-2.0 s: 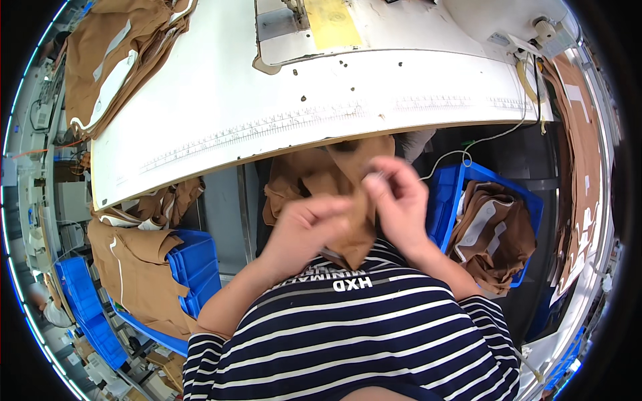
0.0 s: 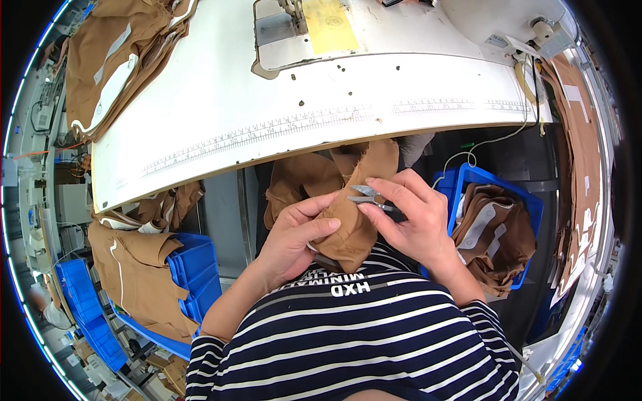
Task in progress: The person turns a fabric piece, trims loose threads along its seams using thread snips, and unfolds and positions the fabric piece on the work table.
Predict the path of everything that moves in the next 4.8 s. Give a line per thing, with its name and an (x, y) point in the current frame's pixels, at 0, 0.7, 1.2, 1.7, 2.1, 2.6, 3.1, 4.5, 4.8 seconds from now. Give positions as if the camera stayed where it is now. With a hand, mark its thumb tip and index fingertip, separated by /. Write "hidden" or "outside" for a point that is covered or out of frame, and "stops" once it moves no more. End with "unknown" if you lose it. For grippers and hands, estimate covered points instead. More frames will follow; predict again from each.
brown fabric piece with white stripe: (339, 200) (339, 202) (339, 202) (339, 203) (340, 202) (325, 205) (311, 210) (323, 206) (327, 206)
metal thread snips: (377, 199) (377, 200) (378, 200) (379, 199) (388, 187) (368, 231) (356, 210) (363, 211) (392, 183)
left hand: (337, 223)/(347, 194) (339, 223)/(348, 195) (339, 223)/(348, 195) (341, 226)/(350, 198) (343, 226)/(352, 199) (302, 219)/(304, 215) (302, 248)/(302, 240) (336, 233)/(336, 223) (337, 231)/(338, 224)
right hand: (369, 205)/(376, 183) (371, 205)/(378, 185) (372, 205)/(378, 185) (371, 203)/(379, 182) (374, 201)/(381, 173) (359, 222)/(357, 208) (351, 229)/(344, 193) (358, 236)/(351, 215) (370, 216)/(370, 204)

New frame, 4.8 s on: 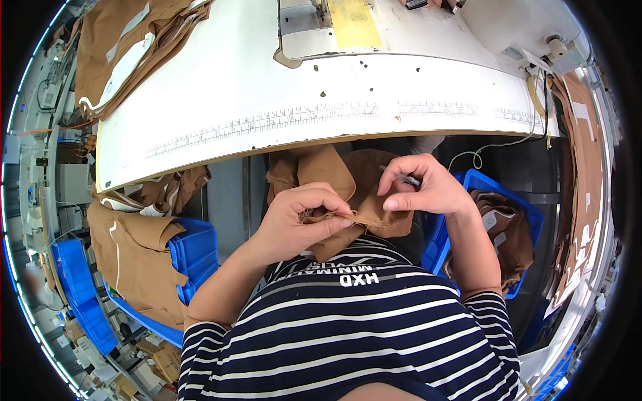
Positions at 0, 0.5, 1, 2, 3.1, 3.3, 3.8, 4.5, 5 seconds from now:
metal thread snips: (406, 180) (381, 191) (378, 197) (372, 211) (395, 172) (393, 157) (383, 163) (400, 185) (395, 186)
left hand: (349, 224)/(350, 216) (350, 226)/(348, 213) (352, 233)/(345, 222) (351, 239)/(350, 236) (333, 220)/(330, 201) (327, 209)/(324, 188) (329, 209)/(327, 202) (333, 199)/(334, 205) (328, 197)/(329, 203)
right hand: (383, 211)/(382, 199) (369, 205)/(366, 212) (364, 219)/(364, 224) (362, 233)/(364, 237) (379, 178)/(379, 196) (384, 161)/(377, 179) (368, 176)/(368, 192) (378, 188)/(378, 177) (379, 203)/(369, 203)

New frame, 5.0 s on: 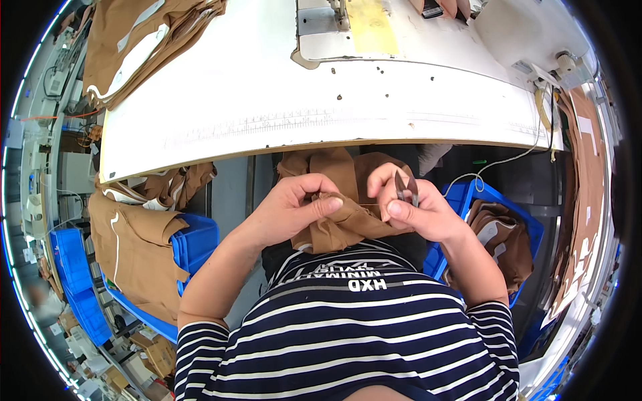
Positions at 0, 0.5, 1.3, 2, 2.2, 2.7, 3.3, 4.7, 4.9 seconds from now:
metal thread snips: (405, 191) (385, 225) (388, 208) (407, 228) (377, 213) (392, 191) (423, 174) (382, 220) (383, 228)
left hand: (338, 200)/(339, 205) (355, 221)/(353, 220) (328, 235)/(329, 227) (323, 236)/(326, 234) (331, 240)/(335, 241) (332, 232)/(334, 229) (337, 234)/(336, 235) stops
right hand: (389, 207)/(379, 207) (383, 223)/(379, 218) (365, 221)/(353, 204) (383, 240)/(387, 237) (353, 231)/(349, 219) (376, 211)/(374, 216) (419, 185)/(416, 195) (381, 232)/(380, 207) (383, 235)/(381, 214)

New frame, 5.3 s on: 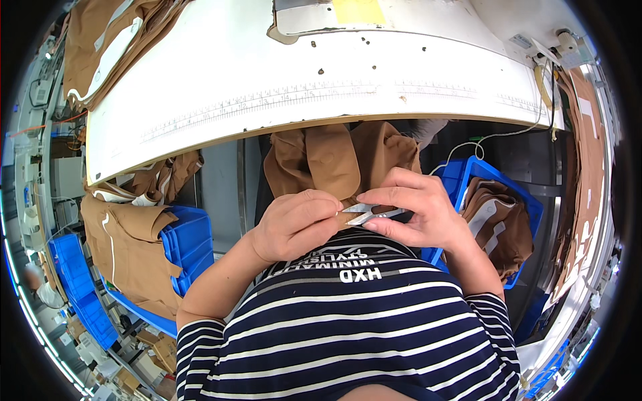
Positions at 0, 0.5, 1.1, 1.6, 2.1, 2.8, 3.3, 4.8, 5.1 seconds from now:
metal thread snips: (372, 213) (374, 205) (517, 138) (375, 203) (386, 191) (380, 210) (373, 212) (381, 209) (400, 210)
left hand: (332, 224)/(332, 222) (340, 216)/(334, 217) (331, 222)/(332, 220) (326, 217)/(327, 213) (333, 222)/(332, 220) (339, 222)/(341, 219) (337, 228)/(341, 222) stops
right hand: (371, 222)/(368, 199) (367, 216)/(366, 199) (517, 138)/(490, 134) (366, 214)/(355, 200) (370, 204)/(374, 200) (374, 221)/(374, 207) (365, 227)/(367, 221) (371, 237)/(372, 232) (388, 231)/(387, 232)

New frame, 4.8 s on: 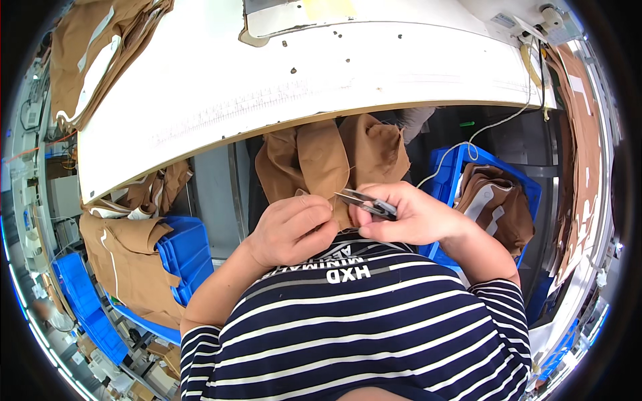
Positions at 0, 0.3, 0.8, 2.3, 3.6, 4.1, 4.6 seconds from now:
metal thread snips: (368, 205) (386, 205) (379, 176) (369, 181) (393, 190) (438, 153) (372, 175)
left hand: (328, 230)/(332, 223) (326, 229)/(331, 223) (332, 235)/(337, 235) (331, 236)/(336, 233) (341, 216)/(342, 210) (310, 178)/(315, 183) (314, 175)/(322, 180)
right hand: (359, 235)/(361, 229) (376, 227)/(376, 228) (373, 194)/(367, 210) (352, 204)/(349, 209) (359, 209)/(394, 211) (416, 146)/(416, 139) (348, 194)/(367, 194)

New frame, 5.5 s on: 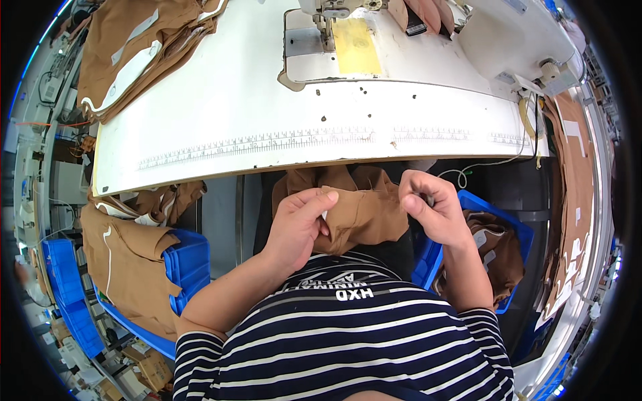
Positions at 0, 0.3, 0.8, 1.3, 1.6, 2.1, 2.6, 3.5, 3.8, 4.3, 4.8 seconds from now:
brown fabric piece with white stripe: (349, 211) (346, 209) (348, 215) (323, 217) (152, 248) (244, 139) (236, 125) (229, 135) (231, 141) (239, 145) (254, 153)
metal thread snips: (425, 199) (396, 202) (401, 202) (380, 217) (248, 261) (433, 177) (424, 51) stops
left hand: (331, 192)/(342, 197) (331, 190)/(341, 196) (328, 194)/(337, 206) (281, 210)/(279, 202) (34, 201)/(33, 198) (313, 60)/(308, 57) (299, 55)/(294, 38) (256, 69)/(240, 79) (309, 103)/(326, 80) (303, 88)/(296, 82) (303, 107)/(293, 113)
right hand: (398, 210)/(406, 205) (373, 207)/(380, 195) (377, 207)/(377, 190) (372, 224)/(374, 218) (246, 259)/(236, 238) (416, 178)/(413, 165) (357, 82)/(363, 71) (332, 88)/(334, 82) (321, 93)/(315, 87) (321, 116)/(339, 81) (346, 100)/(344, 66)

